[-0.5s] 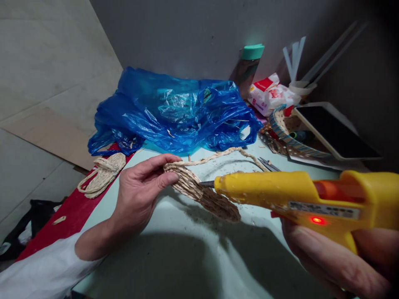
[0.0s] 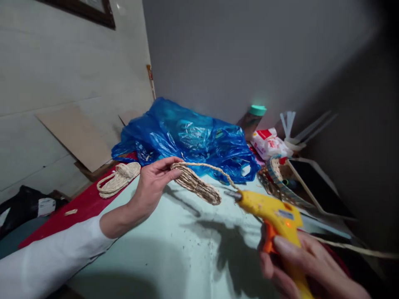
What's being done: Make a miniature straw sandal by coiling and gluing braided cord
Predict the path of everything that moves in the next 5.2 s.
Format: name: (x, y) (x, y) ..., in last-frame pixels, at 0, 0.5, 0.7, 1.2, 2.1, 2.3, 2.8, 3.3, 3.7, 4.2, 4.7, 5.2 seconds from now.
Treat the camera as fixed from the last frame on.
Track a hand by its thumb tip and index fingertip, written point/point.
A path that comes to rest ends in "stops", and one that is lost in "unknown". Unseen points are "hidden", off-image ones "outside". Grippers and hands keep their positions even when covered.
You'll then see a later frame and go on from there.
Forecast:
coiled straw sole with trailing braid: (196, 184) (207, 206) (213, 215) (216, 225) (209, 238) (208, 238) (207, 240) (211, 239) (215, 229) (210, 231) (210, 239) (209, 231)
left hand: (183, 170)/(181, 162) (191, 185)/(192, 174) (195, 193)/(197, 182) (200, 206)/(205, 198) (199, 212)/(202, 218) (197, 212)/(201, 223) (199, 217)/(200, 228) (200, 225)/(207, 222) (207, 236)/(216, 212) (202, 236)/(215, 216) (200, 238)/(218, 226) (198, 230)/(209, 201)

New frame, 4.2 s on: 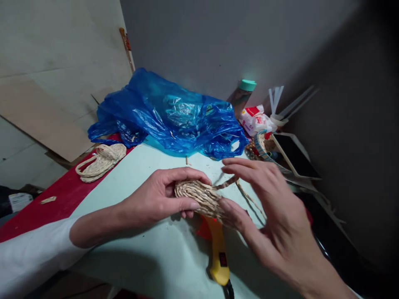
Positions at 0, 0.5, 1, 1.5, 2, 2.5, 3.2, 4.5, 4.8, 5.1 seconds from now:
coiled straw sole with trailing braid: (204, 199) (205, 205) (203, 199) (199, 180) (203, 186) (212, 172) (199, 185) (195, 179) (193, 178) (191, 173)
left hand: (196, 204)/(209, 184) (195, 207)/(211, 193) (192, 200)/(202, 173) (182, 177)/(188, 170) (181, 178)/(188, 171) (173, 153)/(176, 155) (180, 152)/(184, 163) (184, 171)/(185, 168) (182, 171)/(182, 167) (181, 165)/(180, 164)
right hand: (229, 198)/(225, 179) (213, 194)/(214, 203) (217, 204)/(210, 204) (249, 186)/(241, 161) (236, 179)/(221, 173) (244, 172)/(232, 167) (234, 178)/(219, 171) (237, 177)/(232, 186) (240, 180)/(243, 197) (229, 181)/(232, 186)

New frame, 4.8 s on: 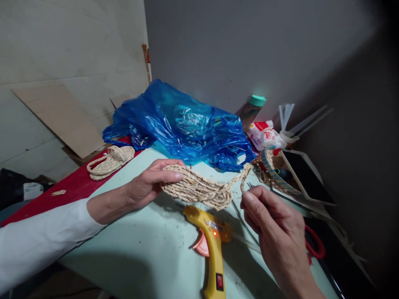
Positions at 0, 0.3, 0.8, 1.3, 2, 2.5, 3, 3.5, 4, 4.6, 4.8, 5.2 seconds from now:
coiled straw sole with trailing braid: (196, 188) (194, 182) (194, 180) (193, 177) (195, 202) (231, 172) (251, 176) (258, 175) (263, 173) (262, 174) (267, 172) (264, 172)
left hand: (186, 179)/(187, 175) (186, 173)/(185, 172) (188, 174)/(187, 176) (186, 170)/(184, 168) (188, 192)/(188, 189) (228, 146)/(231, 149) (264, 157)/(261, 155) (275, 152)/(268, 151) (239, 119)/(225, 122) (251, 141)/(246, 146) (256, 151)/(253, 150) (265, 156)/(234, 169)
right hand: (244, 195)/(246, 214) (233, 195)/(236, 200) (233, 201)/(240, 205) (264, 183)/(261, 181) (230, 210)/(225, 191) (245, 186)/(240, 193) (253, 182)/(246, 200) (259, 183)/(249, 201) (267, 180)/(264, 201) (267, 180)/(251, 192) (271, 179)/(260, 196) (267, 180)/(260, 200)

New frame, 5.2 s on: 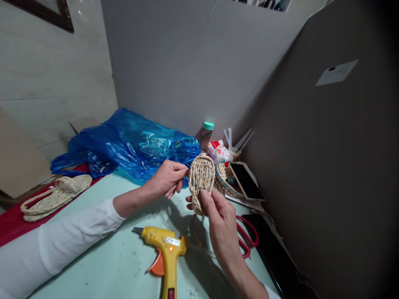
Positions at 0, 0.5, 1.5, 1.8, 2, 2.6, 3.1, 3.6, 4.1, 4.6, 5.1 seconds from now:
coiled straw sole with trailing braid: (201, 184) (202, 183) (184, 191) (178, 198) (175, 203) (193, 218) (192, 224) (195, 225) (195, 223) (189, 228) (191, 220)
left hand: (201, 171)/(183, 184) (197, 172)/(190, 186) (194, 180)/(192, 174) (178, 176)/(178, 176) (177, 177)/(175, 178) (198, 193)/(195, 193) (197, 201)/(195, 200) (200, 195)/(198, 197) (197, 195)/(197, 191) (196, 194)/(193, 185) (192, 186)/(189, 177)
right hand: (201, 190)/(202, 207) (204, 190)/(205, 208) (188, 196)/(191, 215) (181, 203)/(187, 222) (180, 204)/(182, 216) (199, 193)/(199, 197) (200, 198)/(200, 204) (203, 194)/(202, 199) (200, 196)/(200, 198) (197, 201)/(198, 201) (203, 190)/(198, 188)

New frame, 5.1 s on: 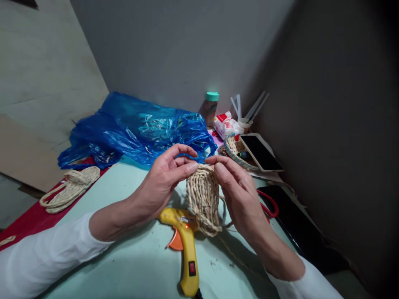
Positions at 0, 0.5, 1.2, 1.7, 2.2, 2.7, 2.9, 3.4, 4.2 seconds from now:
coiled straw sole with trailing braid: (204, 199) (204, 189) (201, 193) (200, 196) (198, 196) (202, 192) (202, 194) (201, 192) (207, 185)
left hand: (201, 164)/(196, 155) (191, 153)/(195, 155) (197, 164)/(195, 179) (199, 165)/(203, 171) (200, 171)/(199, 168) (200, 164)/(198, 176) (201, 172)/(194, 184) (192, 149)/(193, 161) (194, 152)/(200, 154)
right hand: (214, 167)/(208, 166) (198, 178)/(196, 179) (197, 186)/(197, 193) (196, 186)/(201, 197) (196, 188)/(206, 200) (198, 184)/(200, 193) (197, 185)/(202, 195) (196, 182)/(197, 189) (202, 175)/(200, 168)

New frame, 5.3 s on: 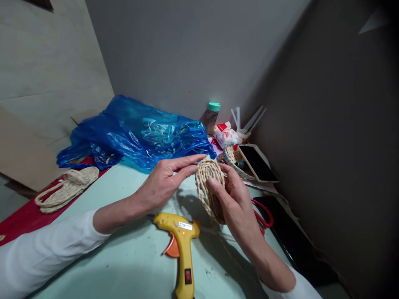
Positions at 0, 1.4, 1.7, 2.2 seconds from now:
coiled straw sole with trailing braid: (211, 190) (220, 186) (217, 189) (215, 187)
left hand: (198, 164)/(204, 155) (210, 171)/(205, 173) (202, 173)/(193, 177) (189, 168)/(179, 176)
right hand: (209, 177)/(210, 167) (219, 174)/(213, 165) (215, 173)/(217, 164) (218, 173)/(218, 163)

